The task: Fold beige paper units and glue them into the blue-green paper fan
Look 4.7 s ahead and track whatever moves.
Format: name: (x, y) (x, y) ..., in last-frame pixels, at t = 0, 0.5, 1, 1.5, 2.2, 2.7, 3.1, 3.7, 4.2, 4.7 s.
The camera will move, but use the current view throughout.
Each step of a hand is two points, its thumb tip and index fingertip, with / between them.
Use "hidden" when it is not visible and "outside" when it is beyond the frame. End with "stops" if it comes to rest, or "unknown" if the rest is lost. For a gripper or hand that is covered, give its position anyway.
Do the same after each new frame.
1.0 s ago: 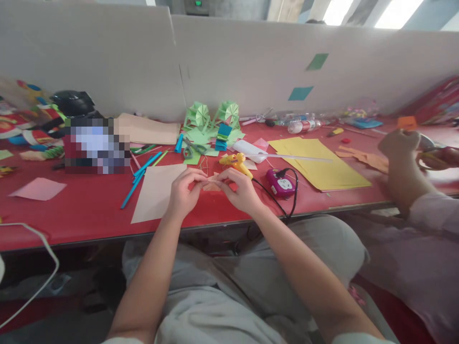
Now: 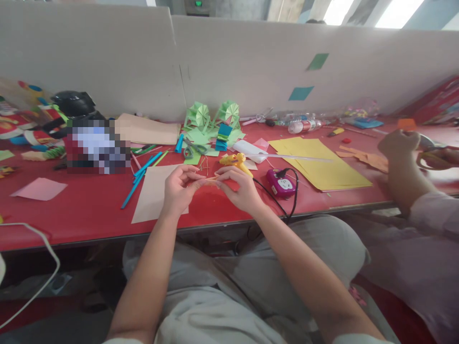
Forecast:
left hand: (207, 179)/(197, 171) (206, 177)/(204, 178) (208, 179)/(206, 180) (210, 180)/(209, 182) (210, 182)/(206, 183) (208, 182)/(206, 184) (200, 177)/(199, 180) (208, 179)/(207, 183) (210, 182)/(209, 183) (209, 178)/(205, 170)
right hand: (217, 181)/(216, 183) (218, 181)/(218, 183) (219, 180)/(216, 175) (215, 184)/(216, 187) (215, 187)/(212, 191) (215, 186)/(213, 190) (215, 183)/(215, 166) (216, 179)/(217, 184) (213, 184)/(213, 187) (220, 174)/(217, 178)

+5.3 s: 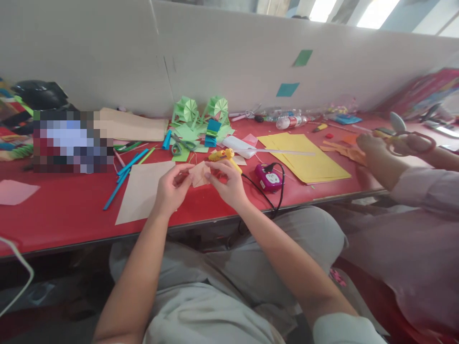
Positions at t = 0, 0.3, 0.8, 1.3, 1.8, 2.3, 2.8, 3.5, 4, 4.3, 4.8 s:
small folded beige paper unit: (200, 175) (200, 176) (202, 183) (203, 184) (202, 181) (200, 178) (201, 178) (207, 192) (209, 192) (211, 197) (215, 198)
left hand: (195, 175)/(194, 167) (199, 177)/(197, 168) (198, 176)/(204, 173) (198, 177)/(202, 177) (198, 178)/(199, 176) (196, 176)/(197, 176) (193, 175)/(193, 176) (203, 185)/(197, 183) (203, 186)/(202, 188) (206, 191)/(205, 193) (207, 197)/(206, 199)
right hand: (205, 173)/(203, 164) (203, 175)/(206, 165) (201, 177)/(206, 177) (200, 177)/(206, 176) (204, 175)/(204, 178) (203, 177)/(202, 177) (210, 169)/(204, 166) (203, 181)/(203, 184) (203, 179)/(204, 187) (203, 186)/(205, 190) (207, 188)/(210, 193)

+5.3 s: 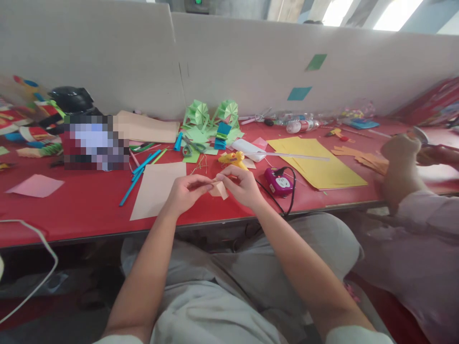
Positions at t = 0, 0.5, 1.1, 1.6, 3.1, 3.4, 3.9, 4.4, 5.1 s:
small folded beige paper unit: (219, 188) (216, 185) (214, 184) (213, 186) (207, 185) (211, 193) (213, 187) (213, 187) (211, 176)
left hand: (213, 186)/(213, 184) (210, 184)/(210, 182) (212, 182)/(210, 175) (211, 181)/(210, 181) (205, 177)/(203, 184) (214, 183)/(210, 187) (212, 182)/(208, 189) (211, 180)/(207, 185) (212, 180)/(206, 171)
right hand: (218, 175)/(217, 181) (220, 173)/(216, 177) (212, 183)/(213, 172) (214, 178)/(214, 181) (210, 181)/(214, 189) (210, 185)/(221, 194) (214, 178)/(220, 188) (215, 177)/(220, 186) (216, 178)/(224, 189)

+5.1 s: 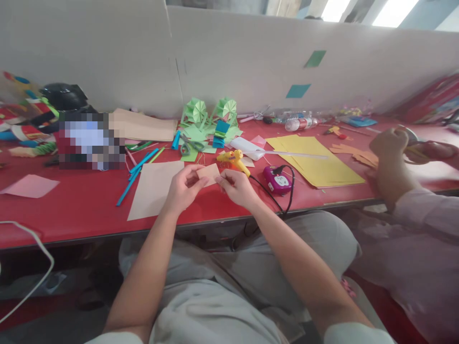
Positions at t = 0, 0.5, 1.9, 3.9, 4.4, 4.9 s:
small folded beige paper unit: (209, 175) (208, 179) (226, 136) stops
large beige paper sheet: (156, 189) (156, 189) (210, 190) hidden (176, 178) (201, 182)
thin beige paper scraps: (201, 160) (201, 160) hidden (181, 105) hidden hidden
left hand: (210, 179)/(204, 169) (205, 176)/(202, 177) (197, 183)/(187, 163) unknown
right hand: (214, 177)/(223, 188) (210, 179)/(215, 189) (217, 175)/(215, 169) (180, 93)/(178, 104) (188, 115)/(186, 119) (216, 161)/(210, 155)

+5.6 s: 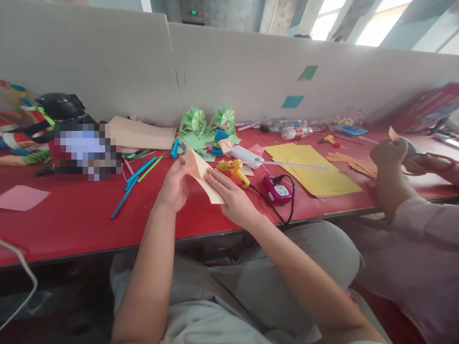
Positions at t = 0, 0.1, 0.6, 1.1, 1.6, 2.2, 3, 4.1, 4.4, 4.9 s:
large beige paper sheet: (203, 176) (198, 178) (202, 185) (198, 188) (204, 192) (207, 191) (210, 195) (215, 195) stops
left hand: (195, 166)/(194, 157) (184, 161)/(193, 160) (200, 178)/(191, 170) (183, 169)/(179, 167) (185, 171)/(174, 164) (180, 170)/(172, 166) stops
right hand: (219, 198)/(200, 176) (219, 192)/(204, 175) (218, 180)/(221, 182) (214, 186)/(224, 190) (211, 183)/(211, 187) (217, 180)/(219, 183) (216, 181)/(217, 185) (223, 179)/(223, 178) stops

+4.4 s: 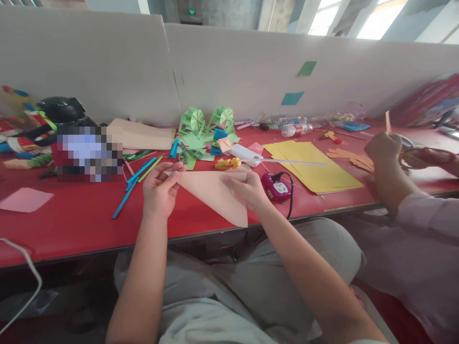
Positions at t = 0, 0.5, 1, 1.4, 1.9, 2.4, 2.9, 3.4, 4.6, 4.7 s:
large beige paper sheet: (214, 193) (215, 193) (215, 193) (215, 193) (218, 194) (216, 193) (216, 194) (212, 194) (210, 185) (210, 184)
left hand: (180, 172)/(171, 165) (180, 172)/(171, 165) (178, 169)/(169, 165) (175, 168)/(168, 165) (154, 160)/(166, 162) (202, 183)/(195, 175) (184, 168)/(187, 176) (173, 165)/(176, 172) (197, 173)/(197, 178) (199, 175)/(197, 178)

